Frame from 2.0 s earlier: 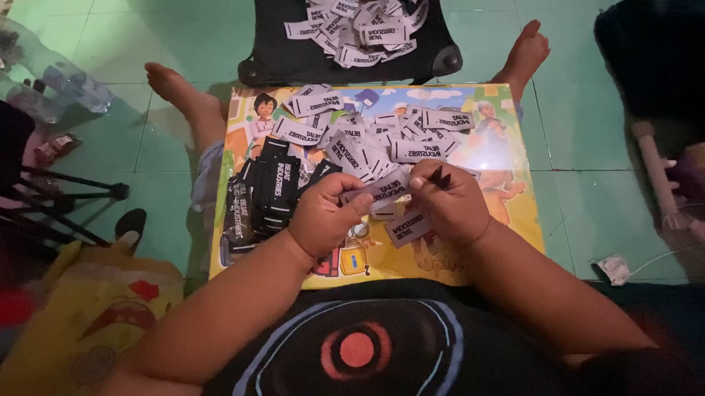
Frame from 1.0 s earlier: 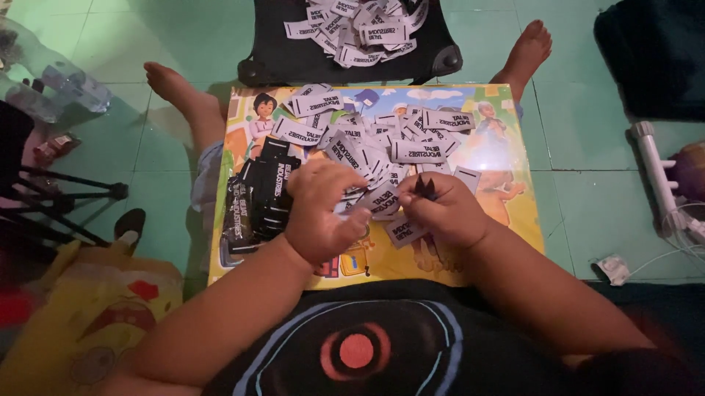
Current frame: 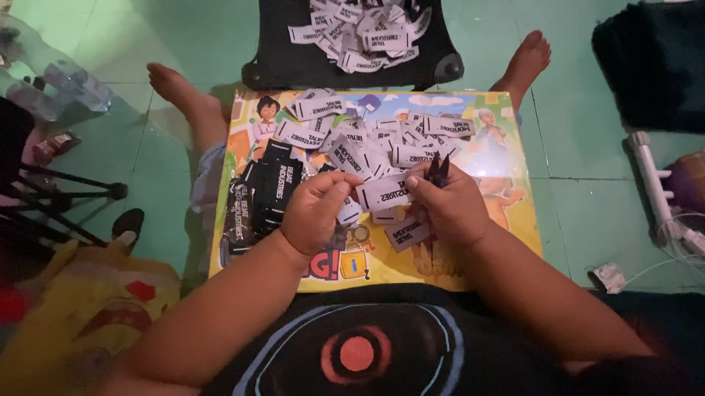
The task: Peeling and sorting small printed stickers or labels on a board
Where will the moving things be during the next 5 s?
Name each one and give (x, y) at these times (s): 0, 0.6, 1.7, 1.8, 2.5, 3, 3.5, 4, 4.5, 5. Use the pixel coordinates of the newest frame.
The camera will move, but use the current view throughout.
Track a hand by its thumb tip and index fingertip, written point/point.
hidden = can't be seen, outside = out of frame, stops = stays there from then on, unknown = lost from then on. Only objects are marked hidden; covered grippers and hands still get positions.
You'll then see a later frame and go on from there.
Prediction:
blue thread snips: (438, 173) (436, 172) (417, 196) (414, 203) (403, 224) (398, 229) (391, 215) (385, 201) (382, 207) (380, 211)
single white printed label: (387, 192) (385, 190) (371, 194) (370, 195) (368, 205) (368, 207) (365, 205) (367, 223) (375, 217) (375, 217)
left hand: (348, 186)/(362, 185) (377, 209)/(372, 194) (350, 187)/(346, 178) (348, 184)/(344, 177) (351, 188)/(347, 178) (355, 185)/(354, 180) (359, 190)/(358, 189) (368, 209)/(368, 210) (368, 217)/(370, 217) (367, 216)/(369, 214)
right hand: (402, 181)/(399, 179) (408, 181)/(404, 178) (399, 208)/(392, 208) (396, 210)/(390, 210) (389, 237)/(385, 238) (387, 236)/(387, 235) (421, 200)/(389, 197) (393, 208)/(377, 199) (393, 210)/(379, 203) (389, 215)/(376, 205)

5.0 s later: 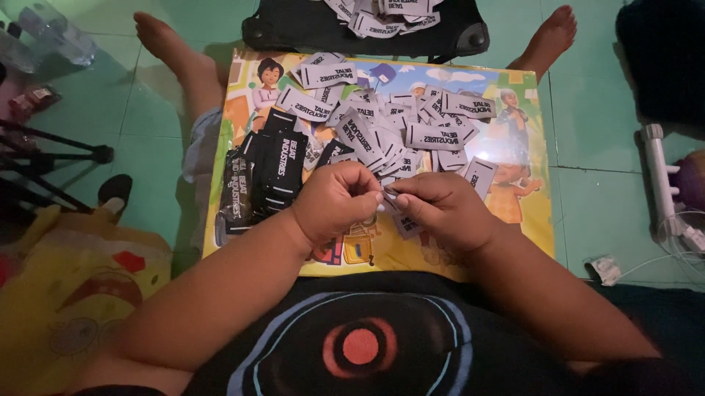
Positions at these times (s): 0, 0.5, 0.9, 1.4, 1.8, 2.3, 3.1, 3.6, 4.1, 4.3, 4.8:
blue thread snips: (392, 195) (391, 196) (391, 197) (391, 197) (404, 175) (419, 171) (410, 188) (404, 199) stops
single white printed label: (387, 201) (386, 203) (386, 203) (387, 203) (387, 207) (372, 191) (390, 169) outside outside stops
left hand: (378, 200)/(380, 198) (378, 200)/(381, 200) (379, 202)/(382, 201) (379, 201)/(381, 201) (380, 201)/(381, 202) (365, 178)/(372, 178) (364, 163)/(367, 163) (369, 172)/(369, 160) (375, 180)/(377, 172) (367, 176)/(369, 167) (362, 172)/(364, 162)
right hand: (403, 199)/(388, 188) (403, 199)/(388, 187) (402, 201)/(387, 188) (400, 198)/(388, 185) (416, 182)/(403, 170) (423, 179)/(413, 161) (404, 168)/(399, 166) (411, 31)/(414, 21) (472, 20)/(480, 23) (465, 112)/(472, 91) (458, 109)/(462, 96)

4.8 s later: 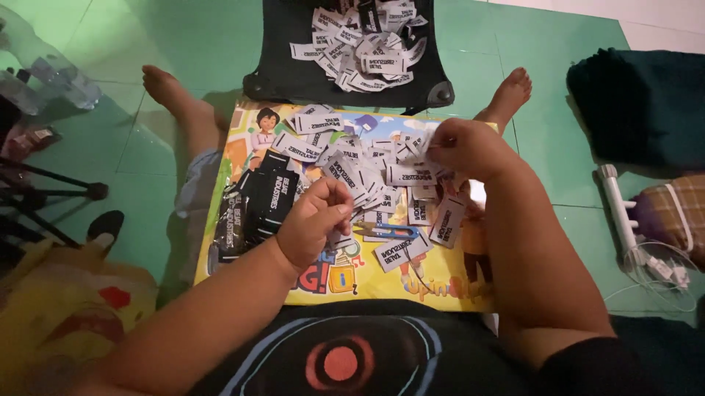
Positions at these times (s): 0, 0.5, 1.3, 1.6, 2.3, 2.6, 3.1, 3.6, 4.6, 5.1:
bunch of white printed labels: (436, 148) (361, 218) (357, 205) (339, 196) (350, 212) (342, 198) (331, 210) (336, 205) (331, 207) (327, 207)
left hand: (348, 207)/(350, 198) (361, 218)/(363, 198) (356, 210)/(350, 182) (336, 197)/(340, 179) (351, 206)/(361, 191) (336, 193)/(351, 179) (326, 189)/(351, 183) (323, 182)/(361, 179) (355, 198)/(357, 174) (332, 198)/(336, 174)
right hand: (431, 154)/(434, 143) (367, 223)/(352, 207) (417, 166)/(427, 156) (413, 158)/(425, 107) (354, 206)/(365, 200) (389, 208)/(382, 192) (398, 193)/(389, 193) (349, 223)/(345, 207) (368, 201)/(374, 194) (396, 196)/(412, 182)

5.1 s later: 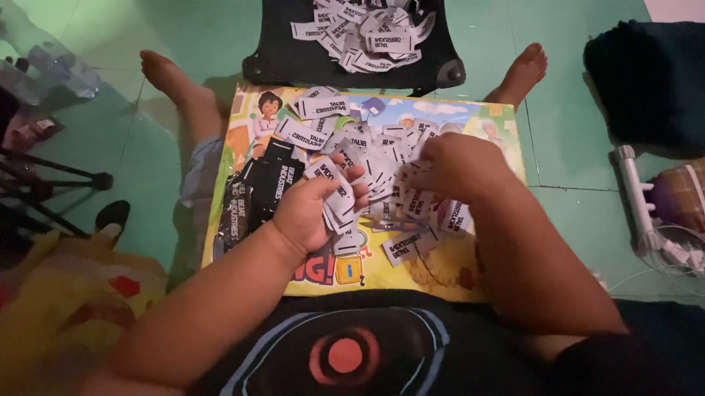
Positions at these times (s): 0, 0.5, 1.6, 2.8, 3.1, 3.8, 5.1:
bunch of white printed labels: (334, 194) (334, 198) (338, 199) (346, 204) (343, 201) (345, 201) (332, 191)
black printed label: hidden hidden hidden hidden hidden (370, 172) (360, 186)
left hand: (339, 184)/(343, 159) (336, 185)/(345, 162) (337, 187)/(363, 178) (354, 198)/(364, 168) (350, 196)/(359, 167) (342, 191)/(374, 178) (366, 181)/(358, 155)
right hand: (406, 181)/(422, 166) (435, 174)/(426, 165) (445, 166)/(451, 161) (424, 160)/(438, 148) (423, 154)/(431, 144) (383, 193)/(372, 189) (382, 185)/(370, 177)

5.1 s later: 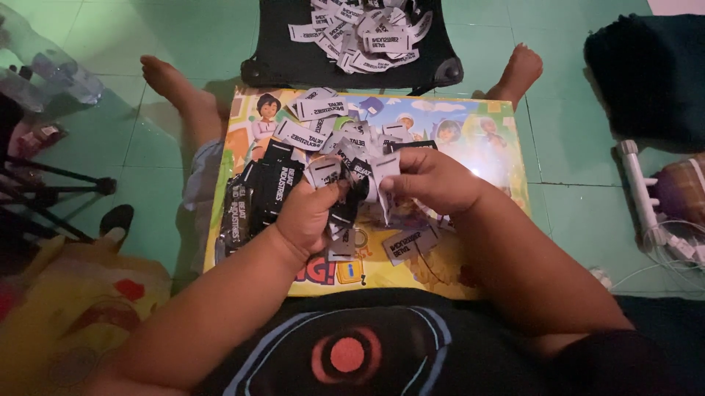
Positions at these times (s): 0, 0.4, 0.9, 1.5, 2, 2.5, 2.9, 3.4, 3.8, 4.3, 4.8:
bunch of white printed labels: (329, 192) (337, 199) (350, 206) (350, 204) (351, 207) (343, 201) (331, 201) (330, 199) (338, 203) stops
black printed label: (357, 187) (354, 214) (356, 196) hidden hidden (383, 185) stops
left hand: (363, 181)/(355, 157) (364, 198)/(359, 185) (364, 218)/(365, 182) (352, 207)/(358, 186) (363, 201)/(362, 180) (339, 187)/(348, 166) (324, 182)/(339, 163) (309, 169)/(343, 158) (325, 176)/(356, 167) (351, 191)/(370, 195) (351, 204)/(364, 190)
right hand: (380, 186)/(368, 178) (381, 198)/(370, 192) (377, 184)/(368, 180) (374, 196)/(373, 182) (360, 200)/(364, 186) (405, 151)/(409, 144) (415, 165)/(410, 149) (419, 165)/(413, 143) (396, 158)/(390, 154) (410, 140)/(396, 127) (407, 154)/(419, 139)

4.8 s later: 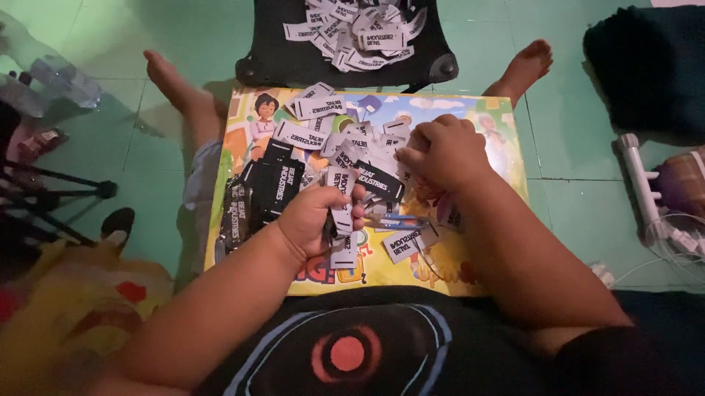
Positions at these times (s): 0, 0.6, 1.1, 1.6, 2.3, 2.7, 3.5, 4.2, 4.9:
left hand: (349, 201)/(362, 187) (344, 201)/(360, 186) (343, 203)/(359, 195) (344, 195)/(363, 192) (361, 199)/(358, 177) (368, 202)/(365, 170) (342, 174)/(354, 174) (346, 196)/(351, 192) (345, 171)/(358, 166)
right hand: (404, 150)/(417, 135) (422, 130)/(418, 123) (420, 150)/(420, 139) (412, 148)/(414, 135) (362, 182)/(364, 175) (364, 183)/(357, 152) (368, 184)/(362, 157) (356, 194)/(351, 180) (356, 189)/(355, 171)

